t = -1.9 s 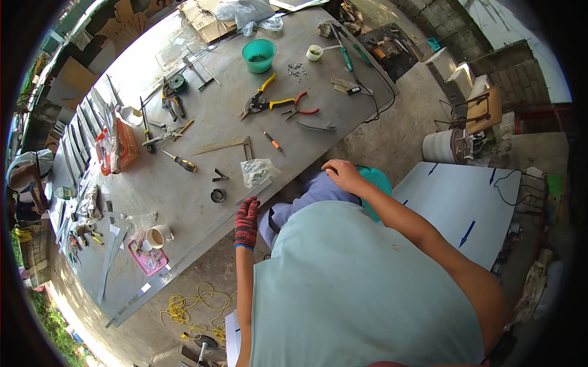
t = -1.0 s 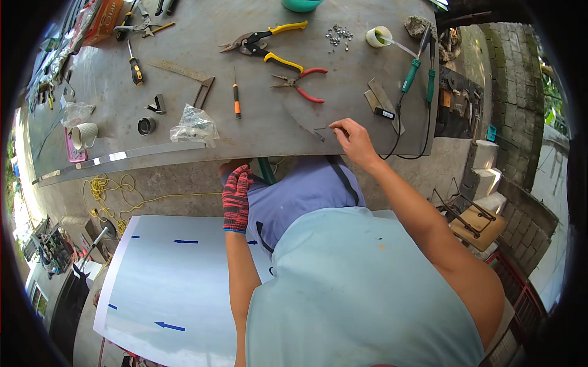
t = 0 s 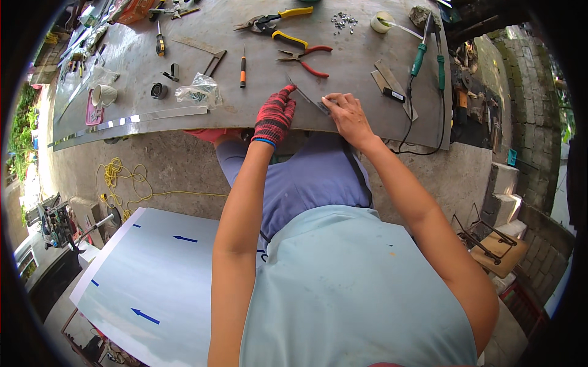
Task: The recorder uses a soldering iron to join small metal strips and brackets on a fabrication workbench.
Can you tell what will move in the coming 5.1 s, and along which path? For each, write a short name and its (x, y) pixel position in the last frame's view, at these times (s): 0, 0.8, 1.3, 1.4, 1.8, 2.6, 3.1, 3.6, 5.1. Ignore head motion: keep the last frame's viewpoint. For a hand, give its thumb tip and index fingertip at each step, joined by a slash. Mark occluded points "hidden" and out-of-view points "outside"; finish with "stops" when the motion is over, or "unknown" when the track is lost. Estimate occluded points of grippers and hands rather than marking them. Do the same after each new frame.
green plastic bowl: outside outside outside outside outside outside outside outside (325, 5)
bunch of small metal bits: outside outside outside outside outside outside outside outside (319, 9)
left hand: (293, 104)/(294, 88) (306, 98)/(306, 94) (313, 101)/(305, 93) (313, 101)/(305, 91) (312, 101)/(302, 84) (308, 108)/(301, 92) (307, 107)/(302, 92) stops
right hand: (332, 114)/(324, 100) (331, 117)/(324, 101) (330, 121)/(324, 101) (331, 120)/(325, 101) (341, 106)/(336, 92) (372, 85)/(369, 78) (361, 53)/(360, 51) (361, 39)/(361, 36) (344, 12)/(339, 18)

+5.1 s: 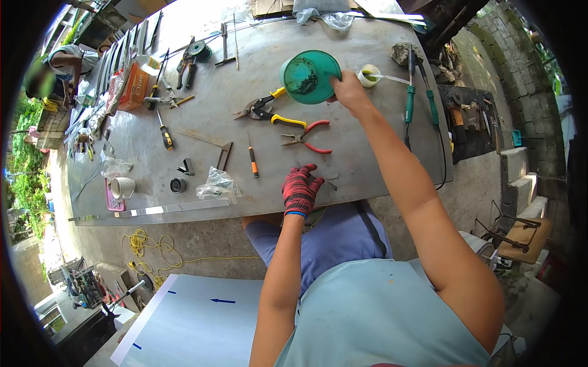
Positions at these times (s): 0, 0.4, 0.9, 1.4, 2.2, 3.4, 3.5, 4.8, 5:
green plastic bowl: (311, 77) (331, 93) (338, 81) (336, 84) (328, 76) (299, 64) stops
bunch of small metal bits: (307, 83) (322, 82) hidden hidden (328, 97) (330, 103) stops
left hand: (320, 182)/(313, 167) (319, 177)/(309, 159) (308, 179)/(295, 161) stops
right hand: (330, 78)/(327, 84) (343, 84)/(338, 87) (347, 75)/(345, 65) (348, 75)/(348, 64) (345, 74)/(341, 69) (344, 103)/(331, 101) (343, 100)/(331, 96) (309, 87)/(309, 81) (308, 55)/(308, 48)

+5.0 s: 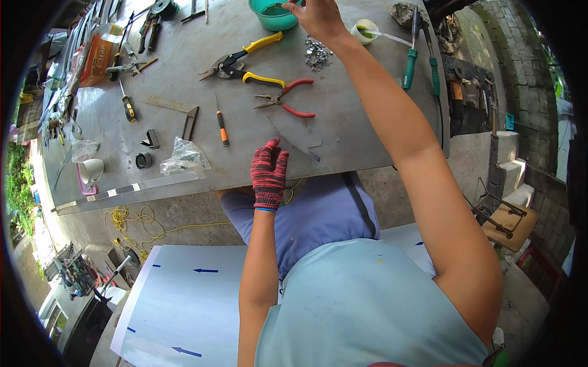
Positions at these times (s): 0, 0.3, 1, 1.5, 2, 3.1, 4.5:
left hand: (285, 155)/(277, 141) (284, 155)/(276, 141) (282, 155)/(276, 142) (283, 155)/(274, 142) (281, 154)/(275, 141) (279, 142)/(276, 143) (293, 139)/(283, 141)
right hand: (289, 4)/outside (325, 31)/(321, 29) (331, 59)/(325, 57) (326, 59)/(321, 57) (318, 57)/(318, 54) (333, 139)/(333, 133) (309, 141)/(304, 136)

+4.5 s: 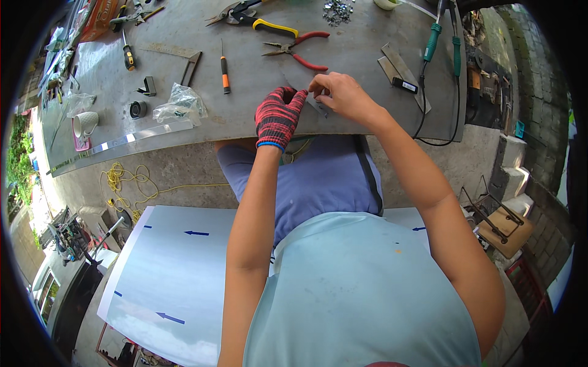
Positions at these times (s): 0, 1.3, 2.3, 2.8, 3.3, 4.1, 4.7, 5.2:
curved gray metal strip: (307, 97) (299, 96) (301, 96) (319, 92) (325, 90) stops
left hand: (303, 92)/(291, 94) (293, 110)/(286, 109) (292, 102)/(292, 97) (305, 96)/(308, 92) (296, 92)/(297, 88) (304, 104)/(299, 101) stops
right hand: (320, 97)/(314, 91) (317, 109)/(311, 99) (300, 126)/(300, 106) (304, 122)/(312, 105) (318, 119)/(322, 100) (325, 125)/(318, 105) stops

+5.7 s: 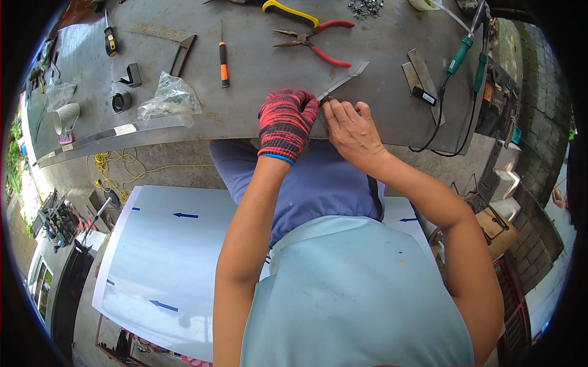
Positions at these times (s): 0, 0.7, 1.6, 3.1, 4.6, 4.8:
left hand: (313, 103)/(306, 98) (314, 102)/(309, 99) (315, 104)/(311, 100) (313, 98)/(304, 97) (303, 94)/(299, 92) (303, 96)/(298, 93)
right hand: (335, 123)/(329, 102) (344, 123)/(330, 104) (345, 123)/(328, 103) (348, 118)/(331, 102) (466, 64)/(468, 64) (472, 60)/(475, 62)

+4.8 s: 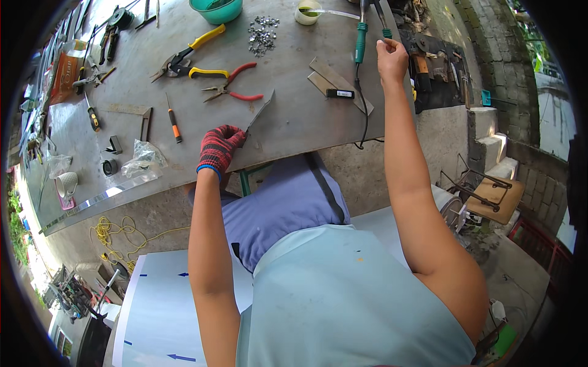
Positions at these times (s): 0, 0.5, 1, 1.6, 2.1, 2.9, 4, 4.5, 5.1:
thin metal flux brush: (336, 13) (331, 13) (327, 13) (346, 13) (301, 104) (276, 118) stops
right hand: (376, 40)/(383, 41) (336, 12)/(331, 17) (338, 6)/(341, 11) (354, 12)/(355, 10) (307, 98)/(307, 94) (280, 111)/(281, 110) (282, 110)/(284, 111) (278, 114)/(280, 114) (277, 109)/(278, 110)

